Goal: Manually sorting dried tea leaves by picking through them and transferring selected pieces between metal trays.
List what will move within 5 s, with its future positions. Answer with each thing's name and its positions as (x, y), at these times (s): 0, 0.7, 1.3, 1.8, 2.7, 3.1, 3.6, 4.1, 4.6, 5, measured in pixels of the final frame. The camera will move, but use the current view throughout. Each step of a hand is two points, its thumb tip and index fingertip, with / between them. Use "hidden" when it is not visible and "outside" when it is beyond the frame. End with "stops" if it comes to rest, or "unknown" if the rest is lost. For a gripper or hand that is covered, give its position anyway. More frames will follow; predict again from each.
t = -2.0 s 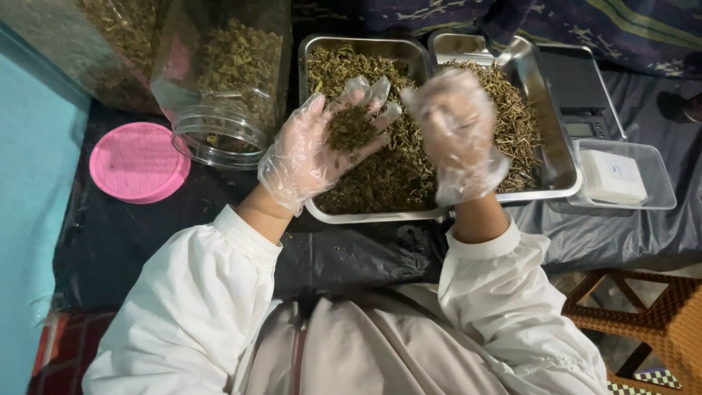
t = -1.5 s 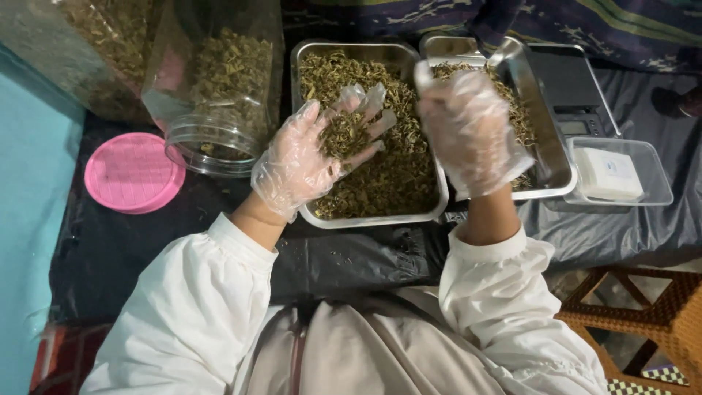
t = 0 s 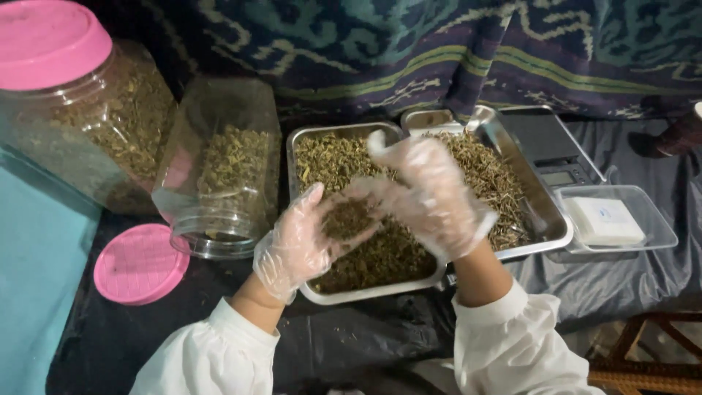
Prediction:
handful of dried tea leaves: (347, 219) (330, 211) (316, 204) (319, 202) (315, 270) (219, 286) (225, 192) hidden hidden hidden
left hand: (319, 182)/(355, 190) (301, 178)/(337, 182) (284, 174)/(317, 169) (286, 175)/(322, 170) (312, 244)/(314, 232) (214, 263)/(231, 242) (222, 163)/(222, 165) (238, 162)/(239, 146) (231, 191)/(234, 161) (190, 262)/(180, 249)
right hand: (417, 163)/(408, 164) (386, 163)/(379, 157) (455, 167)/(447, 174) (407, 205)/(406, 212) (377, 237)/(380, 221) (372, 243)/(375, 214) (367, 246)/(382, 228) (374, 237)/(393, 234) (374, 235)/(384, 229) (376, 238)/(363, 201)

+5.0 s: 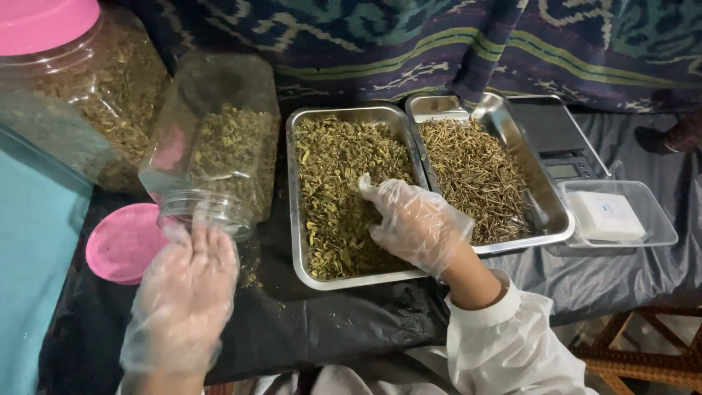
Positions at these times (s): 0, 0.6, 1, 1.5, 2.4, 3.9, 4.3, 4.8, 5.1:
left hand: (184, 242)/(173, 228) (306, 190)/(322, 180) (300, 152)/(318, 146) (313, 168)/(345, 160) (312, 175)/(342, 172) (314, 170)/(348, 172) (311, 174)/(349, 164) (310, 176)/(347, 166) (316, 176)/(352, 170)
right hand: (375, 223)/(364, 185) (338, 265)/(322, 228) (373, 204)/(355, 196) (356, 197)/(333, 179) (335, 201)/(329, 196) (365, 191)/(362, 175) (440, 165)/(439, 142) (369, 195)/(374, 186) (347, 205)/(350, 199)

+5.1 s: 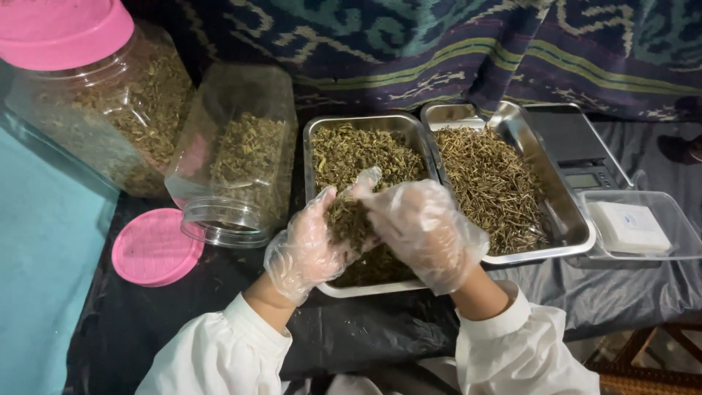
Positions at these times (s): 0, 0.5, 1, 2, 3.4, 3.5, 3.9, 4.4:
right hand: (365, 216)/(367, 210) (360, 242)/(366, 224) (387, 214)/(377, 202) (366, 220)/(363, 211) (426, 202)/(424, 200) (412, 209)/(410, 207) (364, 224)/(367, 220) (378, 207)/(377, 213)

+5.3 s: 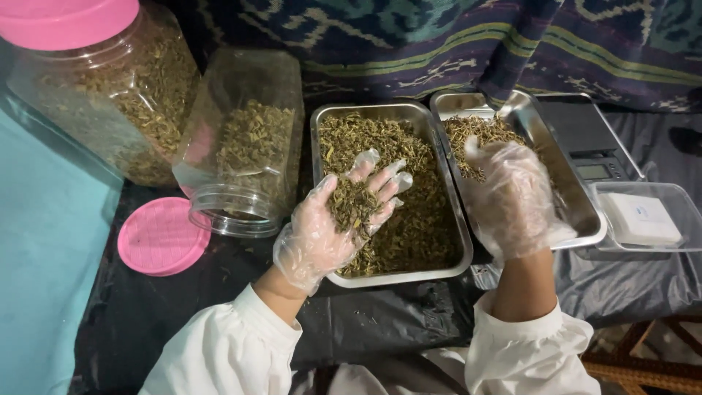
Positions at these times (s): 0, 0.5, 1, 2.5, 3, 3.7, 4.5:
handful of dried tea leaves: (352, 204) (350, 204) (348, 210) (350, 213) (351, 203) (365, 206) (214, 256)
left hand: (334, 174)/(369, 161) (346, 169)/(367, 168) (336, 178)/(379, 170) (340, 182)/(370, 180) (347, 183)/(376, 177) (340, 185)/(375, 177) (209, 233)/(212, 228)
right hand: (461, 172)/(471, 162) (362, 227)/(351, 182) (401, 178)/(388, 161) (385, 204)/(386, 199) (352, 229)/(344, 219) (394, 188)/(384, 187) (406, 239)/(410, 230)

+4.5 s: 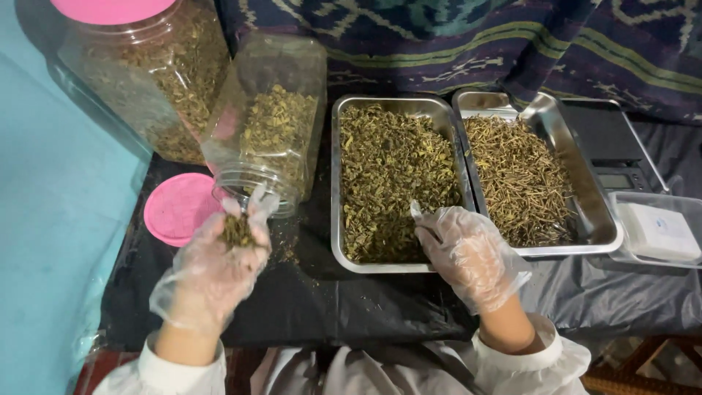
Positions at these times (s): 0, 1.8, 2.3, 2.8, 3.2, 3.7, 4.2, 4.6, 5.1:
handful of dried tea leaves: hidden hidden hidden hidden hidden hidden hidden (373, 186) (361, 170)
left hand: (232, 209)/(236, 205) (233, 238)/(232, 222) (344, 168)/(365, 151) (337, 149)/(355, 130) (336, 149)/(354, 127) (324, 149)/(354, 131) (336, 146)/(365, 133) (357, 151)/(385, 151) (334, 137)/(370, 137)
right hand: (419, 232)/(423, 224) (450, 229)/(449, 233) (417, 237)/(421, 230) (415, 200)/(406, 174) (401, 195)/(384, 181) (384, 208)/(373, 193) (403, 180)/(399, 167) (378, 183)/(369, 162) (412, 170)/(405, 168)

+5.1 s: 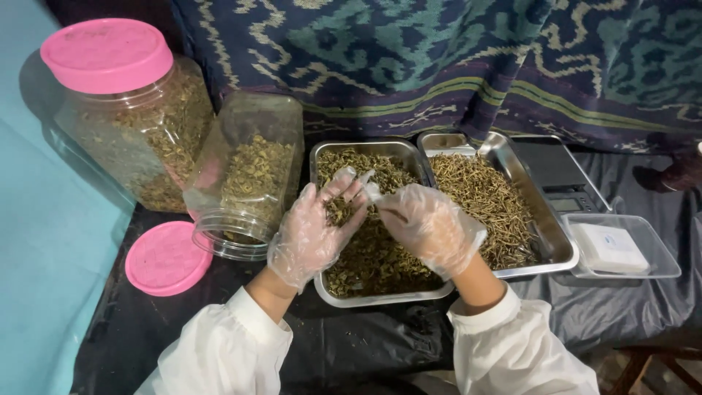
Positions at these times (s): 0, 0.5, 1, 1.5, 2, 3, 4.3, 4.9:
handful of dried tea leaves: (339, 210) (350, 238) (352, 236) (340, 220) (339, 219) (343, 220) (336, 218) (335, 215)
left hand: (312, 181)/(345, 180) (330, 192)/(355, 208) (326, 193)/(360, 206) (304, 193)/(334, 191) (301, 193)/(334, 187) (305, 194)/(338, 189) (316, 198)/(339, 190) (313, 198)/(337, 188)
right hand: (385, 207)/(379, 206) (348, 222)/(342, 222) (367, 225)/(362, 223) (380, 267)/(370, 237) (394, 204)/(385, 200) (409, 209)/(393, 201) (370, 256)/(364, 236) (386, 231)/(376, 230)

